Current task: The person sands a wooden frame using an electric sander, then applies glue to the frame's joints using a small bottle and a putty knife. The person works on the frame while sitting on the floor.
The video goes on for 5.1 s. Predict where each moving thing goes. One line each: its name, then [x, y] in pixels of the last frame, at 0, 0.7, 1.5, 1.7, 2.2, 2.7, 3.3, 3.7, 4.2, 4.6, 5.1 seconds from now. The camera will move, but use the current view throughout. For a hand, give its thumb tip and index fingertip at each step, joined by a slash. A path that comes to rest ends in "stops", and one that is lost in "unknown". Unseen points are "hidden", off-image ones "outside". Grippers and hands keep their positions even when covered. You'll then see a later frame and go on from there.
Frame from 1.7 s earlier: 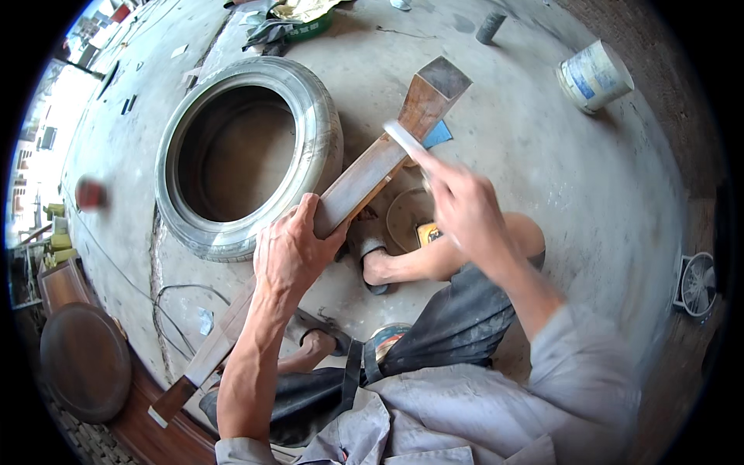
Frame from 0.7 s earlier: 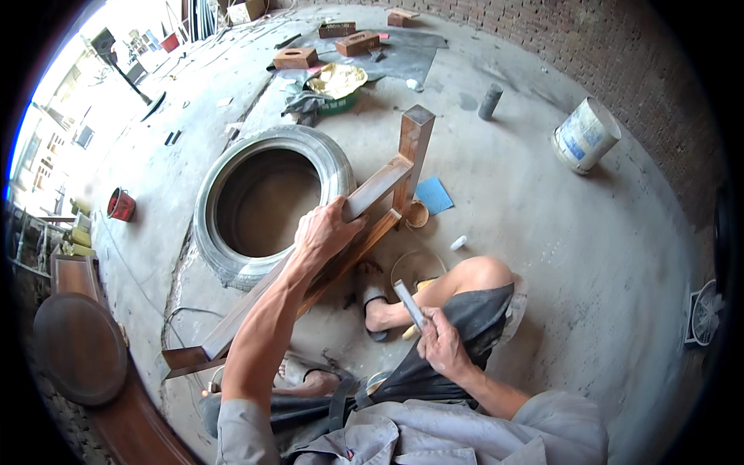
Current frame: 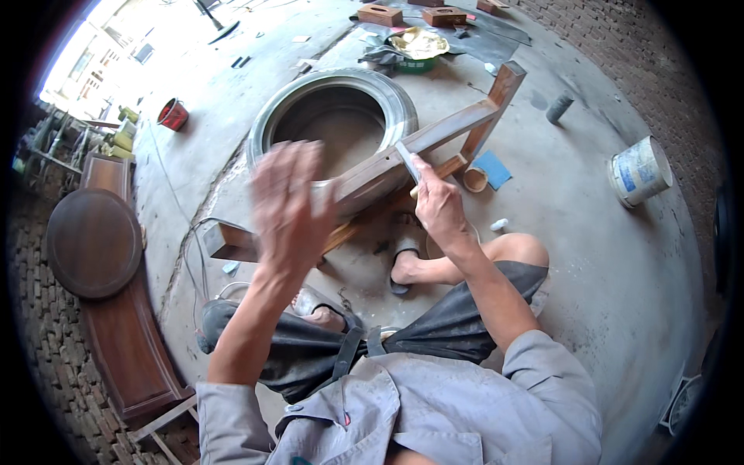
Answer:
wooden frame: [363, 192] [368, 180] [325, 195] [342, 186] [349, 186] [331, 190] [326, 185] [326, 188] [323, 188] [319, 191] [309, 193]
flat gray sanding stick: [410, 165] [308, 249] [264, 242] [266, 251] [266, 254] [260, 234] [261, 234] [270, 259] [263, 238] [271, 242] [275, 253]
left hand: [331, 183]/[313, 148] [196, 209]/[214, 203] [178, 231]/[218, 221] [179, 230]/[217, 222] [192, 225]/[208, 218] [188, 220]/[216, 219] [190, 217]/[221, 220] [192, 220]/[221, 223] [193, 217]/[220, 221] stops
right hand: [425, 178]/[420, 154] [320, 268]/[315, 235] [279, 269]/[271, 233] [281, 278]/[272, 241] [281, 285]/[275, 249] [273, 260]/[265, 231] [276, 266]/[270, 235] [283, 282]/[275, 248] [275, 266]/[270, 232] [282, 259]/[285, 245] [289, 285]/[298, 284]

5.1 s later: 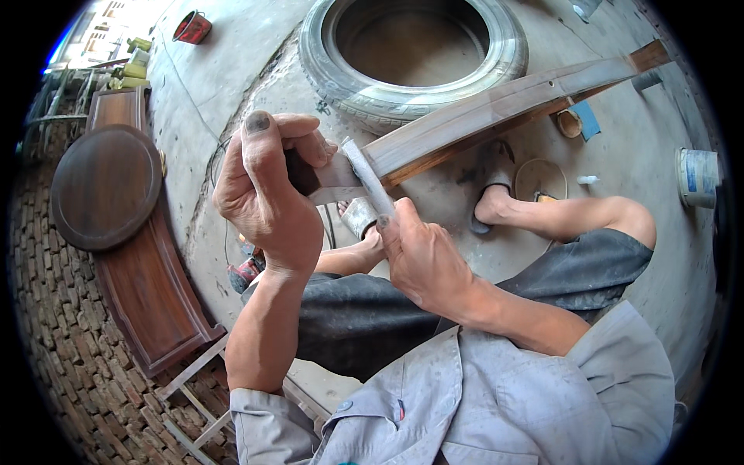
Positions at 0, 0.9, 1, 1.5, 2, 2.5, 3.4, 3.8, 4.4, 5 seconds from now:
wooden frame: [506, 105] [506, 109] [508, 108] [501, 104] [478, 109] [499, 103] [494, 106] [500, 104] [496, 104] [491, 99]
flat gray sanding stick: [370, 181] [366, 190] [388, 202] [384, 194] [358, 158] [364, 176] [364, 171] [394, 190] [369, 186] [385, 204]
right hand: [390, 232]/[404, 231] [378, 247]/[389, 239] [406, 245]/[401, 259] [400, 238]/[411, 247] [377, 215]/[384, 223] [384, 227]/[388, 236] [383, 221]/[384, 227] [410, 243]/[415, 250] [384, 233]/[390, 241] [400, 249]/[408, 254]

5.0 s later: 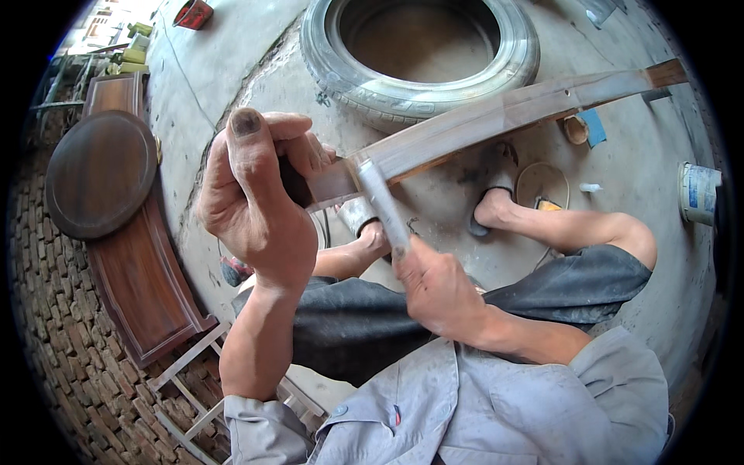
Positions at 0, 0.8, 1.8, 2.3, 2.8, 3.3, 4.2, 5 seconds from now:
wooden frame: [514, 110] [494, 101] [505, 100] [502, 102] [504, 99] [502, 96] [481, 103] [476, 99]
flat gray sanding stick: [385, 207] [397, 196] [396, 199] [391, 189] [391, 185] [397, 203] [393, 186] [401, 200]
left hand: [244, 117]/[297, 126] [277, 133]/[264, 92] [229, 123]/[249, 97] [210, 127]/[247, 105] [227, 128]/[262, 106] [212, 126]/[251, 100] [214, 129]/[259, 112] [214, 130]/[266, 104]
right hand: [399, 256]/[406, 260] [403, 216]/[404, 222] [399, 215]/[402, 215] [396, 207]/[399, 207] [397, 201]/[400, 200] [407, 227]/[412, 226] [392, 199]/[395, 201] [401, 209]/[401, 212]

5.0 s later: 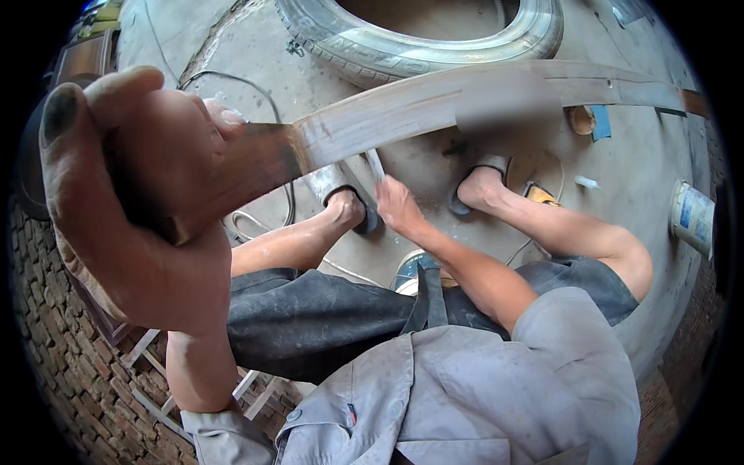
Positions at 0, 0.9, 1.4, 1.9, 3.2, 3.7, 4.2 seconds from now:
wooden frame: [523, 86] [523, 86] [525, 94] [578, 108] [610, 191] [645, 164] [624, 141]
flat gray sanding stick: [377, 167] [378, 167] [378, 152] [405, 215] [349, 243] [362, 223] [565, 146]
left hand: [73, 157]/[145, 88] [70, 152]/[157, 68] [69, 128]/[179, 63] [91, 96]/[192, 72] [130, 105]/[229, 88] [142, 106]/[219, 93] [133, 109]/[208, 93]
right hand: [376, 179]/[376, 182] [378, 188]/[379, 191] [375, 170]/[376, 173] [424, 236]/[417, 226] [413, 249]/[419, 237] [425, 233]/[440, 224] [614, 184]/[614, 176]

